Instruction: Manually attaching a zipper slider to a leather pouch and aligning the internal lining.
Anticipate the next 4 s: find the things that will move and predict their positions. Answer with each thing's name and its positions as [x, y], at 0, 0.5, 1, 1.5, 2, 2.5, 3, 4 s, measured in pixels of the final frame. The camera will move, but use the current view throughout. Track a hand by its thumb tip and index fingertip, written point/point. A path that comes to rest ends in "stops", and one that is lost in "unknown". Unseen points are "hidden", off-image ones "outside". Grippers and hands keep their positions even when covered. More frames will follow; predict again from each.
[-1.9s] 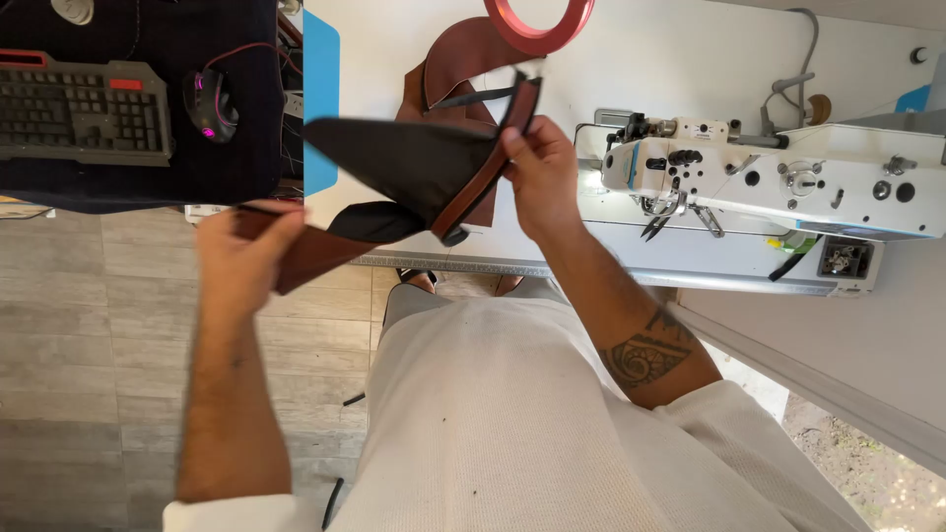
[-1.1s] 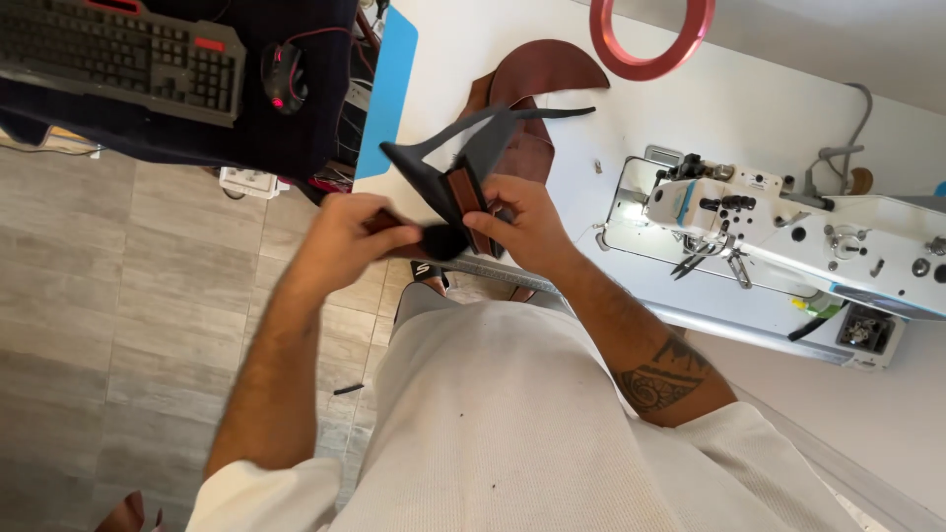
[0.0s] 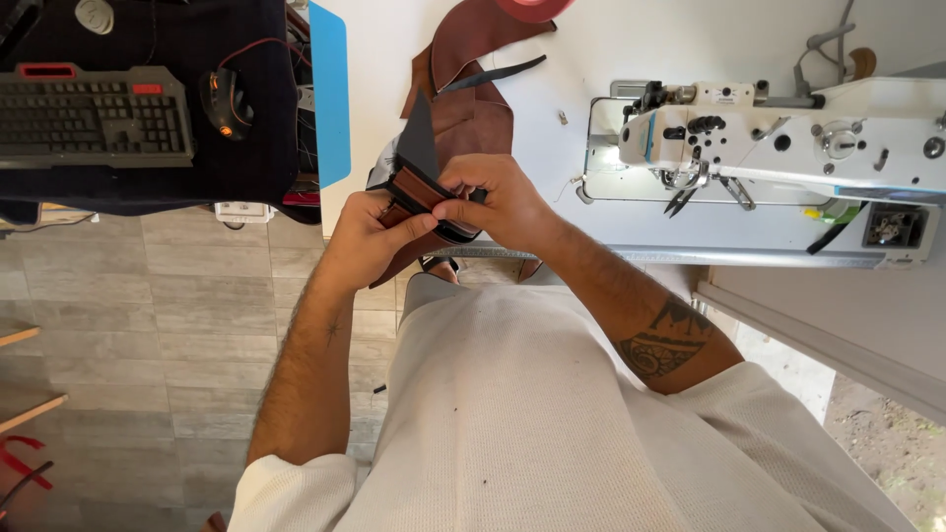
brown leather zipper strip with dark lining: [420, 180] [437, 180] [385, 199] [389, 205] [435, 184] [444, 157] [455, 155] [463, 152]
brown and black leather pouch panel: [411, 244] [450, 243] [405, 268] [396, 262] [437, 240] [451, 220] [455, 219] [453, 212]
left hand: [444, 217]/[408, 243] [462, 215]/[431, 240] [374, 216]/[363, 208] [336, 202]/[328, 214] [354, 191]/[351, 200] [374, 179]/[365, 192] [381, 180]/[381, 168] [389, 165]/[387, 151]
right hand: [428, 211]/[444, 203] [536, 209]/[532, 208] [538, 203]/[517, 176] [502, 259]/[506, 204] [528, 217]/[539, 166] [518, 182]/[516, 168] [512, 202]/[514, 183] [514, 195]/[519, 170]

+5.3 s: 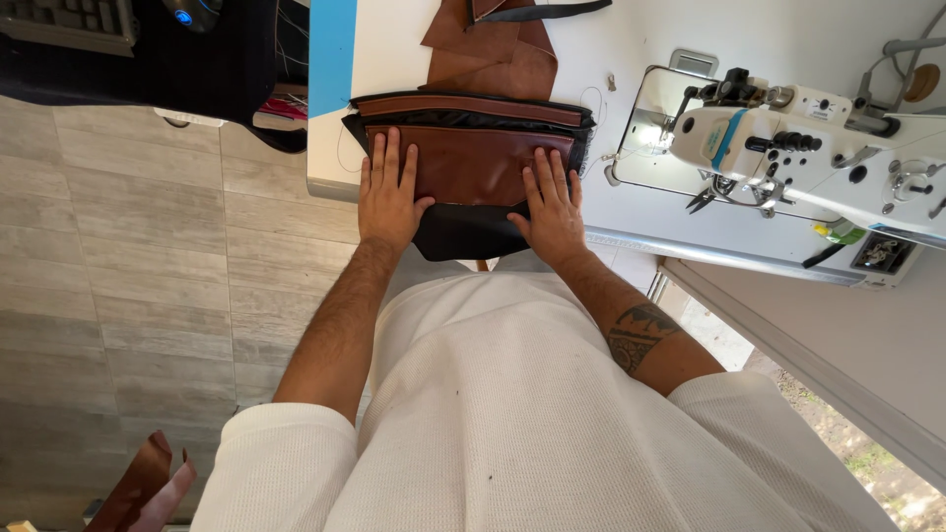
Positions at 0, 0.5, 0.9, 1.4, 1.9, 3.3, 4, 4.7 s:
brown and black leather pouch panel: [470, 180] [471, 182] [472, 180] [472, 182] [471, 182] [464, 185] [468, 184] [451, 183]
left hand: [431, 199]/[414, 146] [431, 200]/[415, 148] [432, 200]/[416, 149] [432, 201]/[415, 149] [432, 201]/[415, 149] [364, 133]/[356, 132] [389, 125]/[381, 103] [376, 144]/[349, 139]
right hand: [508, 215]/[524, 168] [507, 215]/[524, 168] [508, 215]/[526, 168] [507, 215]/[525, 169] [508, 211]/[526, 170] [508, 213]/[524, 174] [512, 215]/[526, 173] [485, 165]/[506, 149]

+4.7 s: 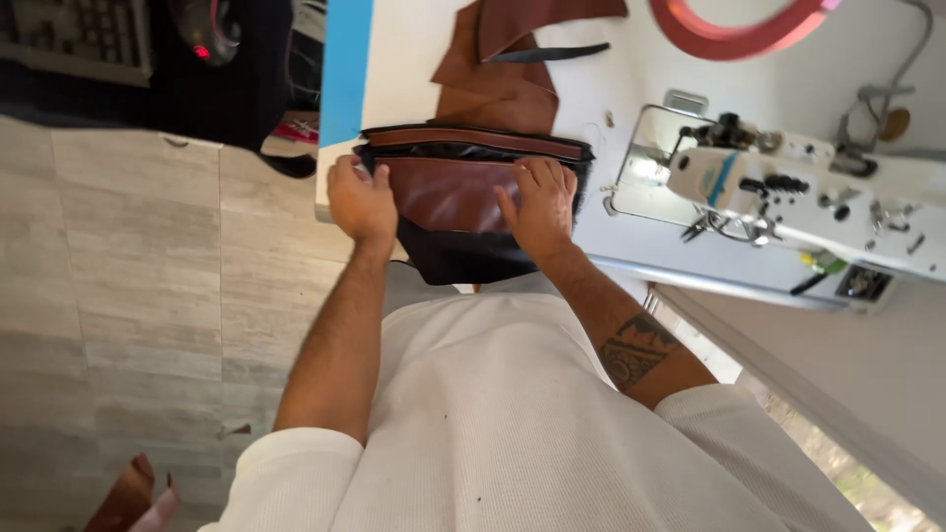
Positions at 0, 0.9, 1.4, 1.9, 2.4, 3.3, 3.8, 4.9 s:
brown leather zipper strip with dark lining: [476, 140] [490, 146] [446, 154] [488, 190] [481, 212] [513, 205] [528, 198] [581, 196]
brown and black leather pouch panel: [458, 207] [451, 211] [423, 216] [453, 256] [451, 271] [473, 275] [488, 247] [510, 220]
metal zipper slider: hidden hidden hidden hidden hidden [589, 176] [608, 207] [578, 242]
left hand: [385, 168]/[360, 163] [389, 170]/[376, 176] [395, 176]/[395, 167] [470, 219]/[456, 212] [465, 232]/[454, 228] [486, 250]/[474, 249] [522, 251]/[517, 246] [555, 275]/[565, 270]
right hand: [493, 190]/[512, 175] [404, 143]/[399, 130] [442, 169]/[447, 152] [484, 220]/[494, 210] [476, 245]/[492, 235] [596, 185]/[598, 179] [629, 213]/[624, 214] [587, 281]/[592, 287]

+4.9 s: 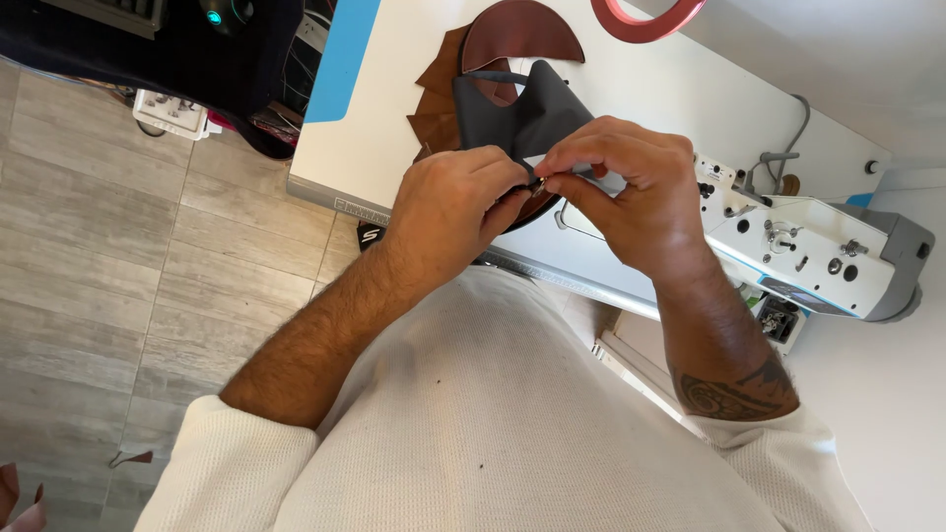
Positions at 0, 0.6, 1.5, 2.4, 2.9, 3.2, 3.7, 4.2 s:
brown leather zipper strip with dark lining: [544, 130] [545, 124] [546, 123] [541, 126] [535, 141] [531, 140] [540, 141] [574, 131]
brown and black leather pouch panel: [485, 130] [484, 119] [484, 124] [475, 135] [479, 146] [480, 148] [484, 146] [489, 234]
metal zipper slider: [538, 182] [539, 183] [541, 184] [535, 192] [526, 202] [525, 204] [527, 209] [535, 193]
left hand: [517, 190]/[526, 181] [500, 172]/[499, 174] [511, 187]/[517, 180] [518, 201]/[522, 194] [512, 206]/[518, 199] [508, 208]/[513, 198] [512, 212]/[519, 197] [523, 183]/[534, 175]
right hand: [544, 175]/[548, 168] [527, 434]/[522, 439] [536, 185]/[555, 175] [531, 188]/[544, 182] [524, 192]/[533, 195] [527, 193]/[528, 190] [526, 202]/[535, 199] [540, 190]/[553, 185]

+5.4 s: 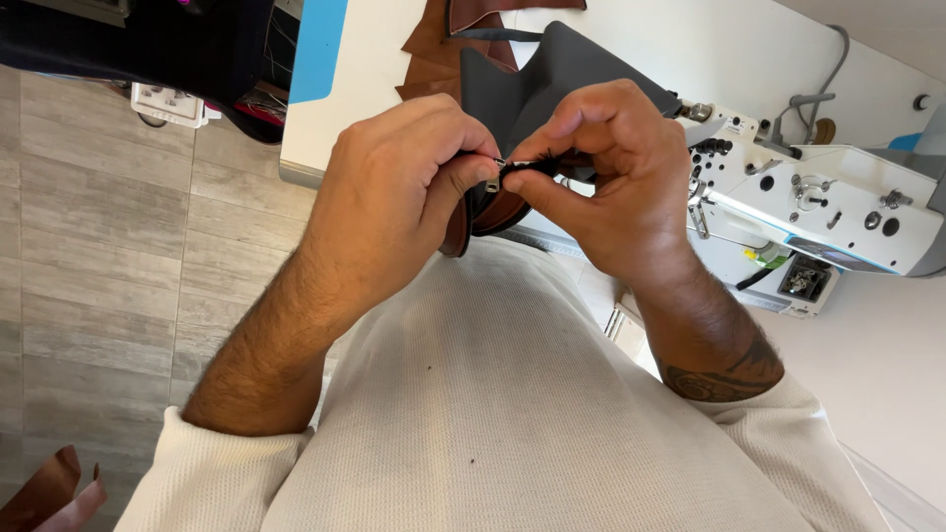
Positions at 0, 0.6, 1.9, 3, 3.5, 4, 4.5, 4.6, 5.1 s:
brown leather zipper strip with dark lining: [550, 100] [562, 100] [529, 118] [529, 119] [532, 98] [525, 90] [512, 107] stops
brown and black leather pouch panel: [458, 225] [459, 216] [457, 226] [465, 227] [476, 225] [437, 118] stops
metal zipper slider: [494, 174] [493, 173] [491, 184] [494, 179] [510, 151] [522, 157] [540, 165] [537, 167] [520, 174]
left hand: [493, 147]/[484, 170] [491, 144]/[487, 162] [487, 157]/[490, 174] [492, 148]/[479, 169] [502, 160]/[502, 154] [507, 166]/[505, 162] [522, 162]/[503, 180] [512, 163]/[495, 186] [502, 162]/[478, 197]
right hand: [502, 174]/[554, 133] [493, 172]/[543, 139] [498, 178]/[540, 143] [501, 159]/[567, 150] [519, 145]/[547, 128] [524, 130]/[527, 129] [538, 152]/[535, 134] [541, 155]/[543, 130] [524, 162]/[520, 151]

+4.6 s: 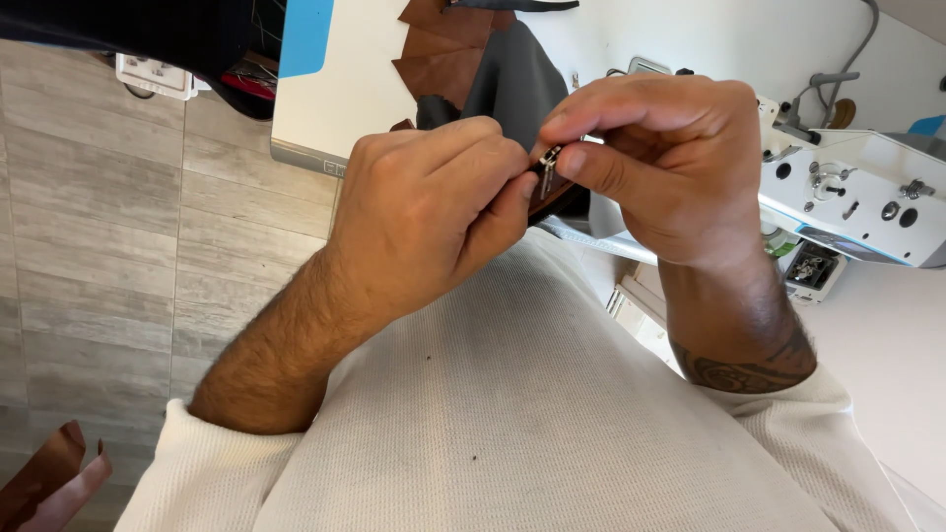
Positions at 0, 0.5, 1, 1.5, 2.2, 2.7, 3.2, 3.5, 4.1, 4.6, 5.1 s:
brown leather zipper strip with dark lining: [517, 100] [522, 101] [543, 94] [505, 82] [540, 238] [538, 365] [546, 377] [550, 374] [542, 372] stops
brown and black leather pouch panel: [433, 115] [434, 116] [444, 89] [453, 64] [488, 243] [507, 369] [515, 383] [516, 376] [509, 373] stops
metal zipper slider: [547, 167] [528, 174] [503, 149] [479, 127] [522, 267] [542, 374] [556, 381] [553, 381] [547, 376] stops
left hand: [521, 165]/[500, 187] [509, 161]/[482, 199] [495, 151]/[487, 157] [472, 127]/[472, 133] [517, 274]/[519, 270] [536, 386]/[540, 374] [549, 398]/[546, 383] [544, 396]/[544, 381] [537, 391]/[537, 377] stops
right hand: [552, 154]/[555, 126] [532, 160]/[529, 149] [533, 206]/[563, 178] [559, 173]/[561, 173] [549, 265]/[554, 257] [539, 375]/[546, 371] [552, 386]/[557, 377] [554, 377]/[560, 382] [550, 372]/[552, 377] [547, 372]/[549, 374] [545, 381]/[550, 382]

